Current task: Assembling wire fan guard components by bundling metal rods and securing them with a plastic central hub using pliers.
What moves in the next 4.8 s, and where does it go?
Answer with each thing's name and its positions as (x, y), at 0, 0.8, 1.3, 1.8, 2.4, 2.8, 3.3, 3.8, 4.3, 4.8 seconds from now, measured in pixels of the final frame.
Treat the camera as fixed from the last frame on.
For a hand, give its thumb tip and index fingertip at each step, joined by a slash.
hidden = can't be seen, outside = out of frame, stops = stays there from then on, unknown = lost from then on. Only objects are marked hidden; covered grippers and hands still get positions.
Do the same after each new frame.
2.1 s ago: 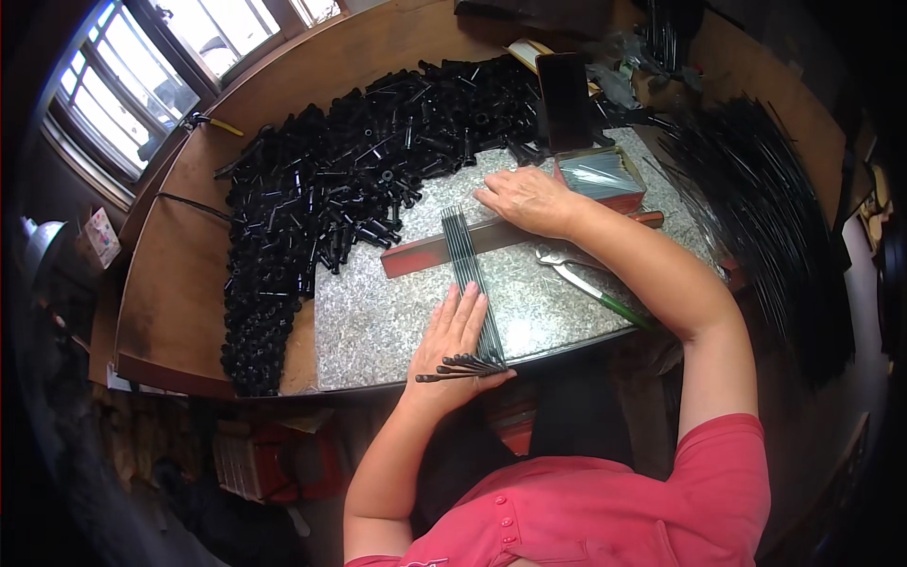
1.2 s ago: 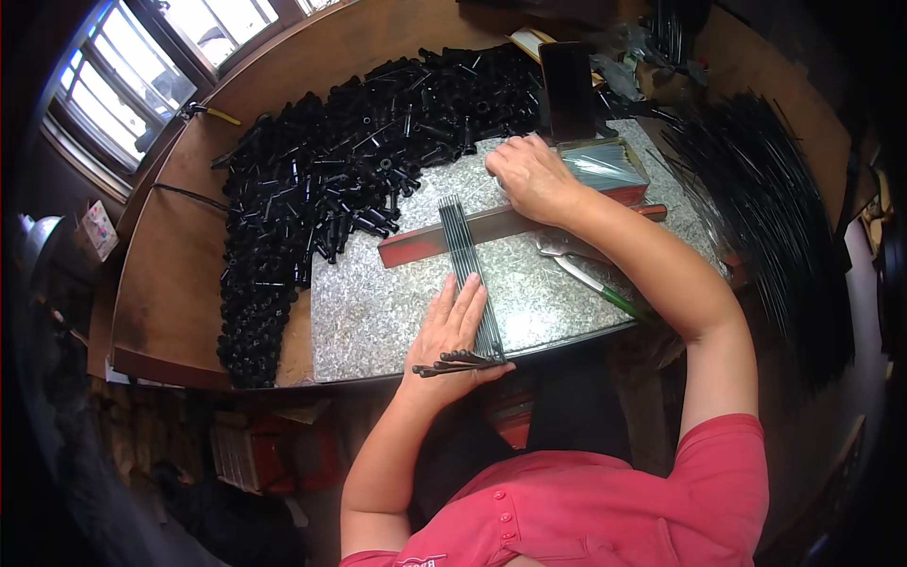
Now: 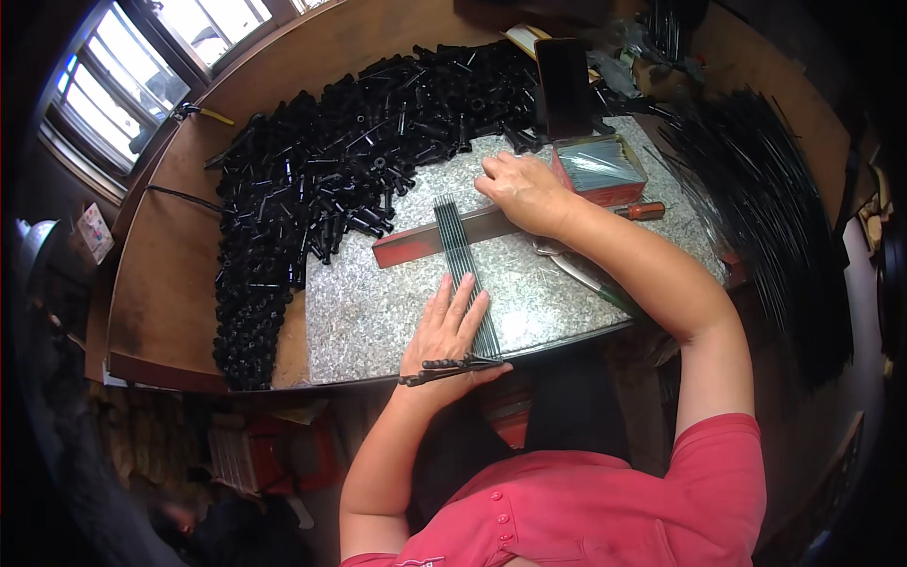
right hand: (493, 192)/(491, 189) (494, 197)/(492, 193) (493, 198)/(493, 194) (493, 198)/(492, 195) (496, 202)/(479, 196) (494, 200)/(479, 194) (507, 191)/(505, 190) (506, 205)/(490, 195) (503, 203)/(483, 194) (497, 197)/(479, 190)

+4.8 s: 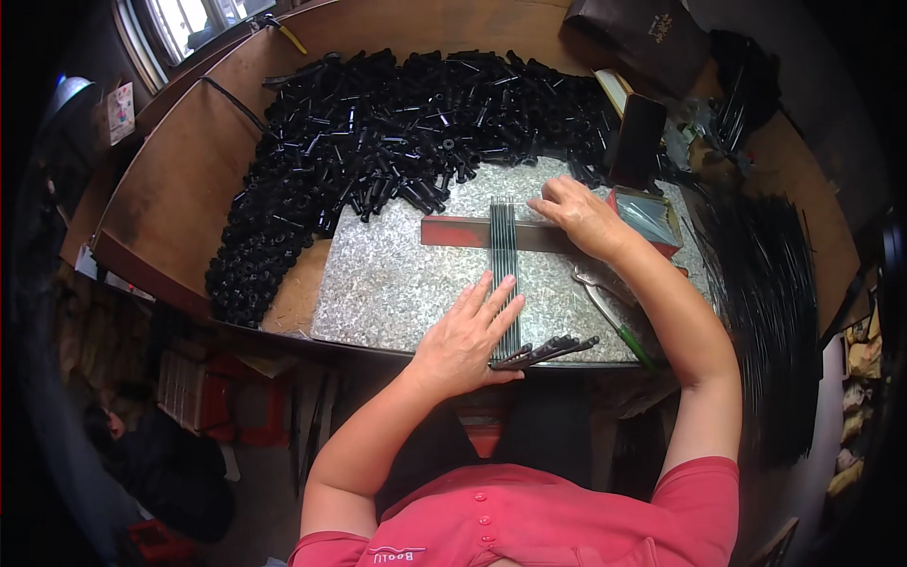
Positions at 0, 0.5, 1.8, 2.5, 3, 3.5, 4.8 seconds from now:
right hand: (550, 216)/(535, 204) (545, 216)/(536, 206) (537, 213)/(539, 212) (525, 196)/(521, 191) (654, 226)/(659, 221) (660, 223)/(662, 220) (543, 213)/(527, 195)

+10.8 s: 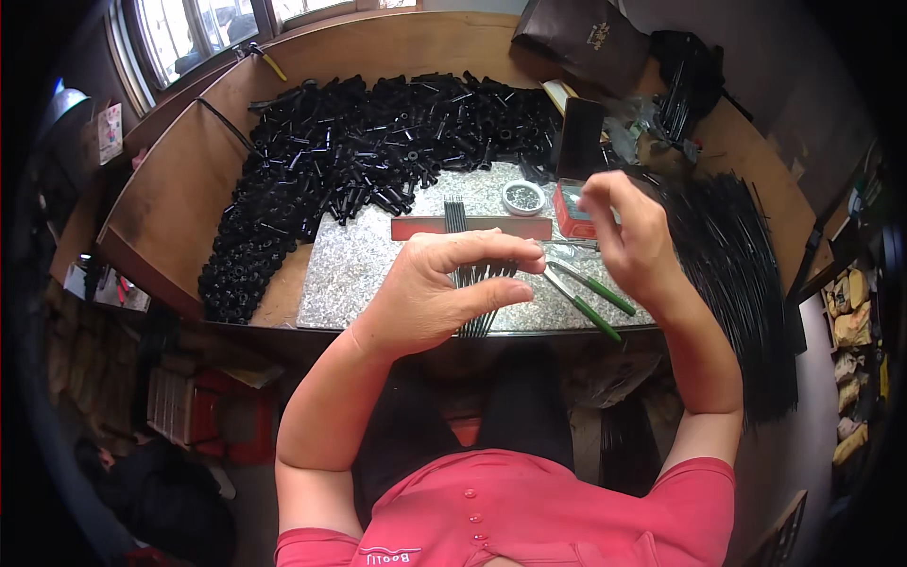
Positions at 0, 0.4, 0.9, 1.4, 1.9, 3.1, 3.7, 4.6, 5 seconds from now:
bundle of black metal rods: (476, 320) (475, 314) (475, 311) (478, 313) (480, 319) (452, 299) (452, 299) (475, 320) (481, 313)
left hand: (520, 295)/(535, 252) (506, 275)/(517, 259) (508, 276)/(519, 254) (515, 284)/(526, 257) (524, 301)/(532, 264) (405, 496)/(447, 379) (461, 433)/(418, 351) (489, 358)/(485, 291) (489, 344)/(490, 285)
right hand: (589, 204)/(591, 196) (570, 265)/(548, 246) (566, 263)/(539, 244) (578, 267)/(553, 243) (560, 271)/(542, 253) (421, 426)/(399, 412) (461, 425)/(460, 408) (489, 304)/(474, 276) (532, 229)/(521, 195)

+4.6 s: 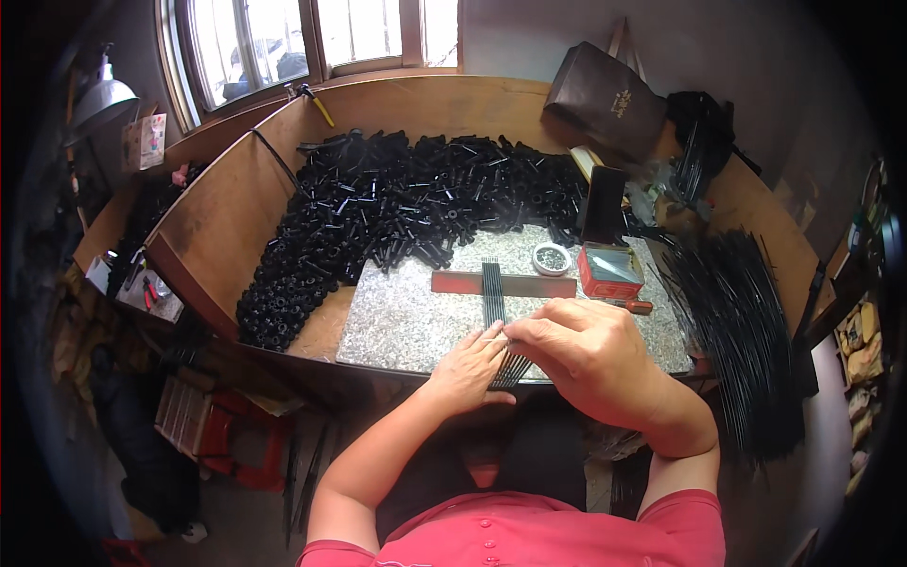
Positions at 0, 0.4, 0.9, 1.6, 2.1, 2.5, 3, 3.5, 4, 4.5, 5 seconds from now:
bundle of black metal rods: (507, 366) (519, 355) (505, 335) (470, 380) (568, 363) (530, 375) (510, 392) (514, 395) (503, 390) stops
left hand: (513, 404)/(513, 342) (517, 389)/(520, 336) (526, 328)/(519, 329) (445, 367)/(461, 359) (512, 436)/(528, 425) (468, 335)/(471, 310) (535, 334)/(556, 308) (468, 350)/(441, 305) (489, 351)/(490, 340) (377, 267)/(381, 248) (417, 274)/(420, 262)
right hand: (527, 348)/(517, 323) (572, 285)/(565, 260) (618, 122)/(607, 90) (543, 357)/(515, 357) (538, 374)/(540, 380) (501, 413)/(505, 412) (503, 415)/(493, 413) (501, 377)/(495, 380) (502, 375)/(496, 377) stops

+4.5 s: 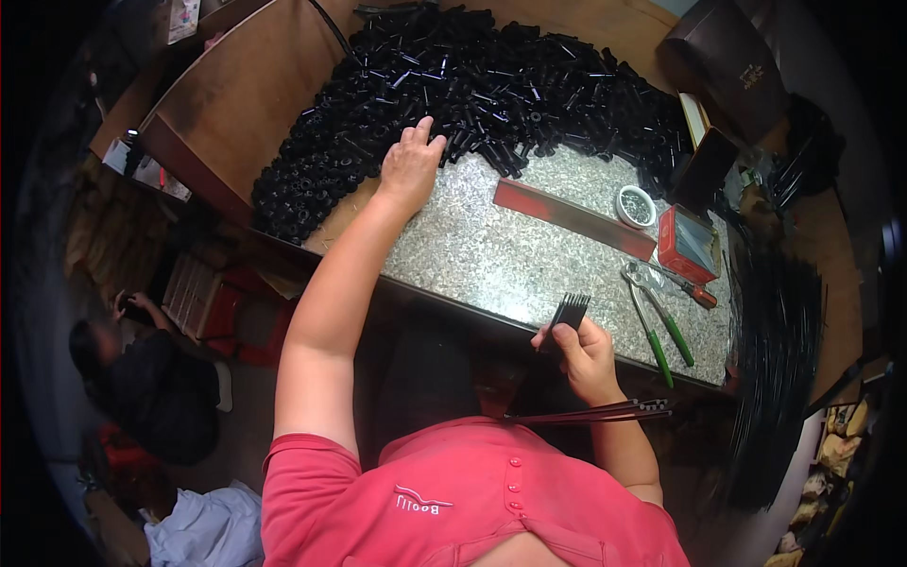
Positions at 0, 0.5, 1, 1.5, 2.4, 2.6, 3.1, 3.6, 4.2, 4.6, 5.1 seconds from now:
black plastic hub: hidden (481, 166) (534, 273) (539, 272) (542, 272) (542, 273) (548, 277) (552, 283) (553, 286) (540, 287) (532, 293)
thin silver wire: hidden hidden (561, 298) (555, 299) (557, 299) (557, 300) (555, 299) (556, 301) (549, 301) (540, 299) (528, 303)
left hand: (433, 157)/(443, 136) (483, 180)/(490, 166) (530, 268)/(542, 245) (531, 270)/(545, 244) (537, 271)/(546, 246) (535, 272)/(546, 247) (539, 275)/(551, 253) (543, 283)/(556, 263) (539, 311)/(551, 287) (535, 311)/(542, 283) (523, 314)/(537, 289)
right hand: (558, 327)/(545, 335) (557, 325)/(543, 334) (555, 323)/(542, 334) (553, 322)/(538, 334) (550, 324)/(538, 331) (548, 325)/(538, 332) (546, 325)/(536, 329) (545, 326)/(535, 326) (545, 328)/(535, 327) (535, 334)/(533, 327) (528, 337)/(528, 340)

